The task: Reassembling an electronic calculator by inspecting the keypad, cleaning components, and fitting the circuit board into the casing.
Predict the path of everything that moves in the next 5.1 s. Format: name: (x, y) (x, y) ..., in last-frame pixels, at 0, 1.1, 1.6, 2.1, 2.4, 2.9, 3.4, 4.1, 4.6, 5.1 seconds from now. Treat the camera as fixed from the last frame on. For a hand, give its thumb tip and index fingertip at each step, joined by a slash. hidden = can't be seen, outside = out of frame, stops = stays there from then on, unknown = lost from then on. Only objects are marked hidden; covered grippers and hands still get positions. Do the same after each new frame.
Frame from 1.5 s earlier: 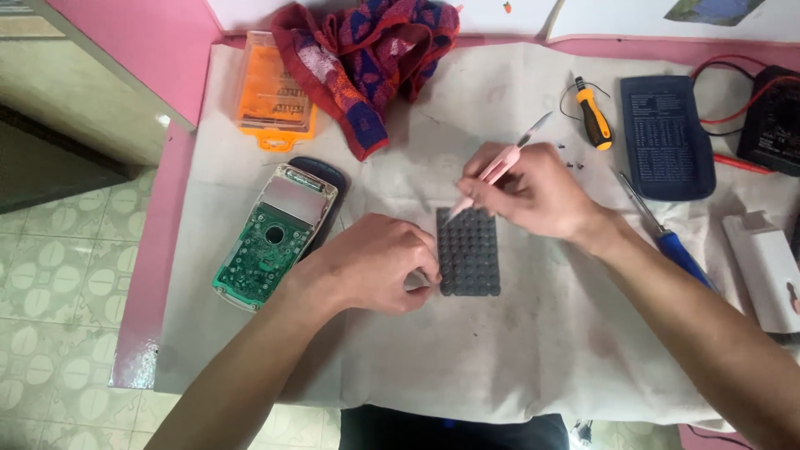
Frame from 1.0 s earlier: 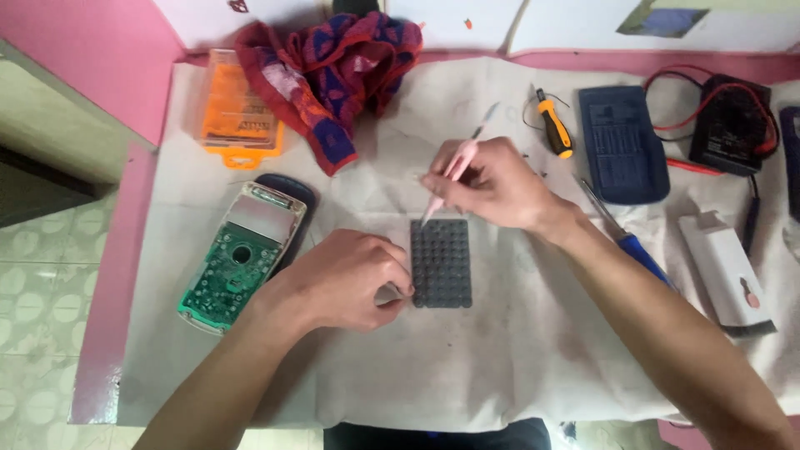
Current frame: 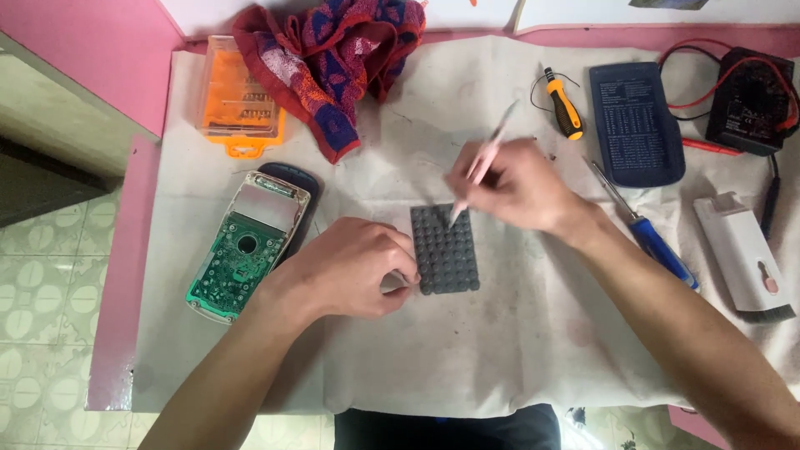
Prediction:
pink cleaning pen tool: (484, 162) (480, 185) (493, 201) (500, 228) (541, 234) (522, 240) (497, 250) (522, 193) (499, 198) (527, 196)
left hand: (403, 287)/(403, 290) (402, 285)/(404, 288) (400, 273)/(401, 274) (408, 274)/(403, 269) (413, 279)/(421, 259) (413, 282)/(418, 261) (402, 260)/(414, 249) (401, 273)/(411, 260) (411, 280)/(394, 276) (413, 290)/(380, 284)
right hand: (449, 187)/(456, 191) (438, 206)/(440, 206) (447, 221)/(446, 217) (467, 240)/(454, 226) (511, 240)/(493, 236) (501, 257)/(469, 241) (471, 260)/(449, 246) (479, 196)/(488, 214) (459, 193)/(486, 234) (487, 200)/(495, 219)

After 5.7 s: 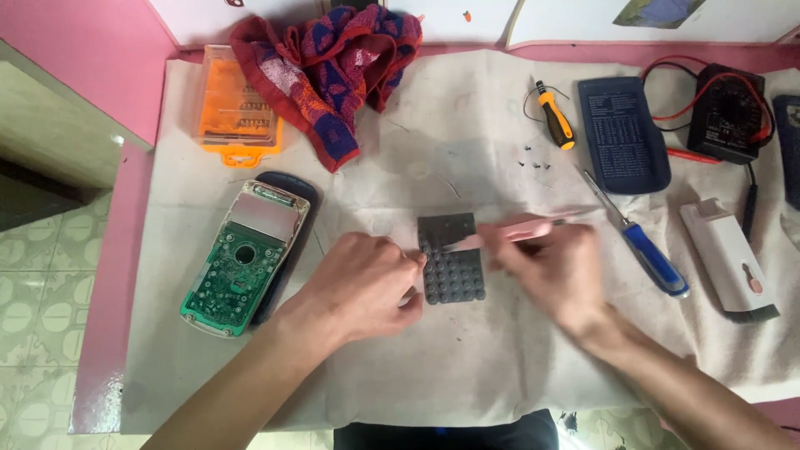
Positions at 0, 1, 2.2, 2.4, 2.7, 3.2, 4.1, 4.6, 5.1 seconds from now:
pink cleaning pen tool: (515, 231) (498, 237) (511, 252) (503, 253) (550, 247) (532, 268) (558, 242) (591, 243) (591, 243)
red and purple patterned towel: (328, 74) (328, 74) (328, 74) (328, 74) (328, 74) (328, 74) (328, 74) (340, 63) (354, 24)
left hand: (413, 292)/(387, 292) (418, 292)/(401, 279) (429, 317)/(407, 289) (427, 321)/(396, 305) (434, 325)/(394, 311) (439, 330)/(394, 318) (428, 326)/(389, 323) (310, 112)/(358, 68) (285, 28)/outside
right hand: (486, 233)/(491, 247) (472, 235)/(477, 263) (479, 255)/(477, 254) (472, 254)/(462, 256) (517, 247)/(501, 251) (500, 264)/(514, 275) (521, 248)/(521, 263) (606, 225)/(651, 298) (680, 219)/(673, 281)

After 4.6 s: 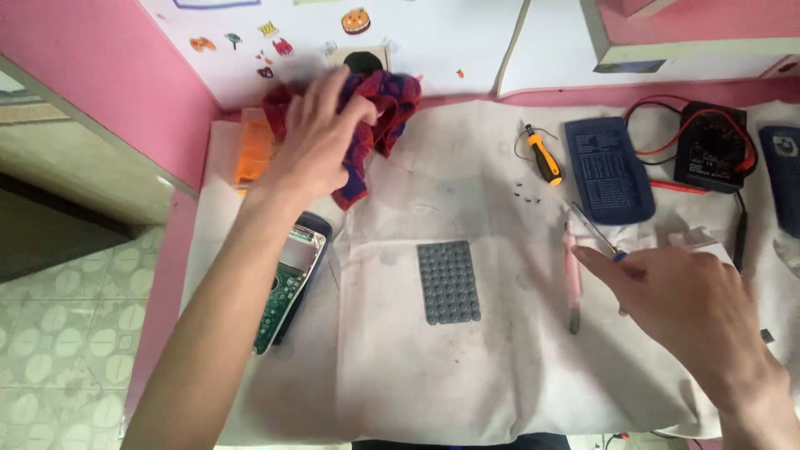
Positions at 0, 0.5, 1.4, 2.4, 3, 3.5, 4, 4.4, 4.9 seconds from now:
red and purple patterned towel: (350, 122) (359, 92) (378, 263) (248, 290) (290, 297) (357, 278) (561, 380) (490, 403) (570, 362)
left hand: (326, 161)/(365, 125) (306, 97)/(334, 67) (305, 230)/(328, 211) (167, 267)/(322, 338) (252, 292)/(262, 315) (203, 339)/(211, 235) outside outside/(537, 411) (537, 370)/(589, 375)
right hand: (580, 254)/(627, 321) (642, 249)/(645, 305) (404, 315)/(407, 262) (343, 360)/(319, 305) (404, 206)/(347, 222) (456, 281)/(443, 265) outside/(662, 283) outside/(601, 340) (607, 372)/(591, 350)

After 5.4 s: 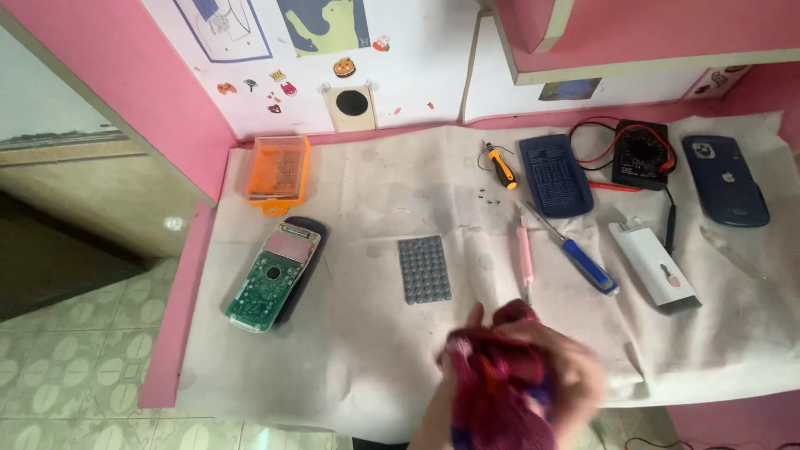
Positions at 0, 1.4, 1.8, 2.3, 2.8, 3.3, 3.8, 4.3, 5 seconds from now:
gray rubber keypad membrane: (425, 269) (425, 269) (425, 269) (421, 266) (416, 267) (420, 245) (269, 248) (282, 262) (282, 262)
red and purple patterned towel: (498, 387) (359, 157) stops
open calculator with green circuit board: (272, 275) (272, 275) (270, 266) (259, 266) (255, 263) (260, 268) (145, 264) (324, 262) (382, 262)
right hand: (467, 338)/(542, 340) (589, 382)/(581, 376) (489, 320)/(490, 302) (423, 273)/(460, 263) (422, 263)/(441, 249) (424, 239)/(431, 228) (285, 243)/(295, 236) (501, 269)/(509, 240) (565, 323)/(579, 277)

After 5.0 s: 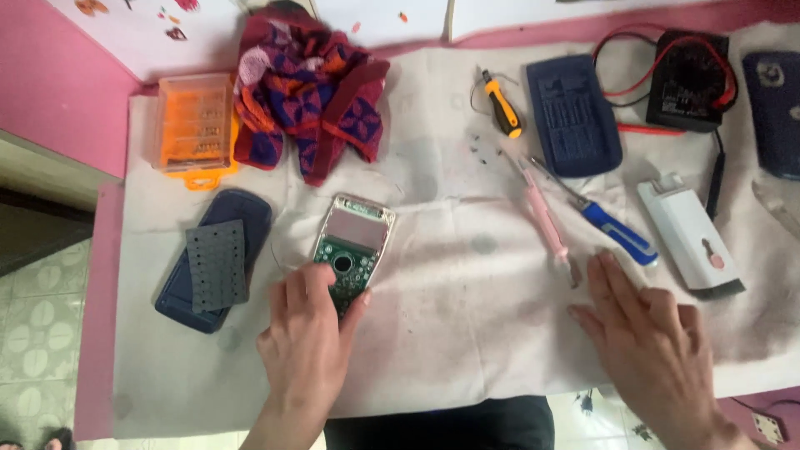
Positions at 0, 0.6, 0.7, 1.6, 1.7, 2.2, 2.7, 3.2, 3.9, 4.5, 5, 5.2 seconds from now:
pink cleaning pen tool: (544, 217) (549, 222) (549, 223) (486, 318) (490, 318) (475, 222) (550, 243) (536, 296) (661, 228) (500, 347) (550, 318) (506, 327)
open calculator with green circuit board: (345, 261) (353, 272) (353, 273) (350, 272) (349, 271) (347, 270) (333, 284) (401, 287) stops
left hand: (365, 300)/(327, 286) (375, 330)/(317, 294) (365, 335)/(307, 303) (362, 335)/(291, 284) (361, 337)/(291, 291) (353, 339)/(299, 303) (350, 353)/(277, 302) (374, 341)/(298, 291) (343, 299)/(323, 274) (375, 364)/(366, 343) (323, 358)/(303, 335) (371, 346)/(362, 335)
right hand: (575, 314)/(598, 260) (549, 253)/(582, 270) (551, 254)/(581, 274) (487, 347)/(513, 369) (485, 347)/(515, 375) (475, 237)/(477, 239) (555, 273)/(575, 301) (556, 315)/(556, 302) (637, 232)/(655, 239) (487, 319)/(508, 330) (539, 299)/(541, 307) (476, 327)/(459, 310)

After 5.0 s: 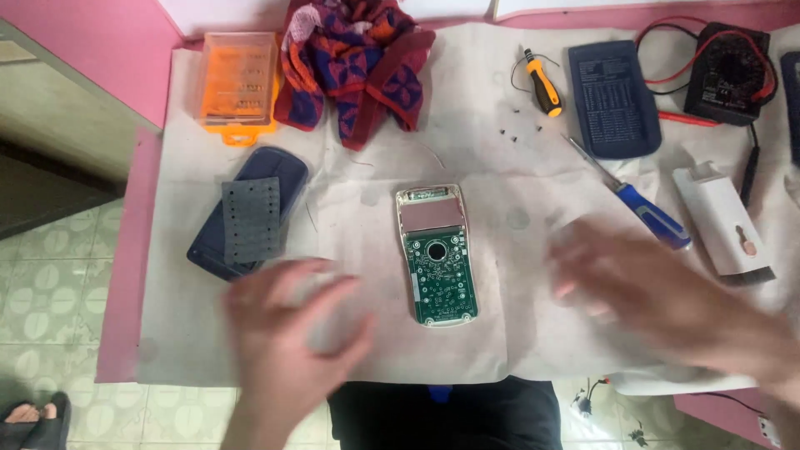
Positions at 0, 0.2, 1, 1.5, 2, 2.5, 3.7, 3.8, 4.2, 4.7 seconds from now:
pink cleaning pen tool: (585, 290) (541, 296) (550, 292) (543, 284) (543, 281) (541, 281) (539, 275) (539, 274) (542, 271) (544, 245)
left hand: (362, 310)/(345, 285) (404, 307)/(397, 294) (414, 313)/(424, 303) (407, 323)/(421, 310) (421, 320)/(420, 295) (420, 321)/(416, 297) (414, 314)/(418, 306) (414, 320)/(413, 319) (415, 316)/(402, 314) (394, 276)/(381, 273)
right hand: (574, 272)/(576, 279) (510, 295)/(493, 278) (476, 314)/(474, 283) (472, 307)/(496, 300) (473, 310)/(493, 300) (472, 312)/(492, 300) (473, 307)/(481, 292) (472, 306)/(479, 287) (477, 300)/(476, 284) (486, 266)/(472, 249)

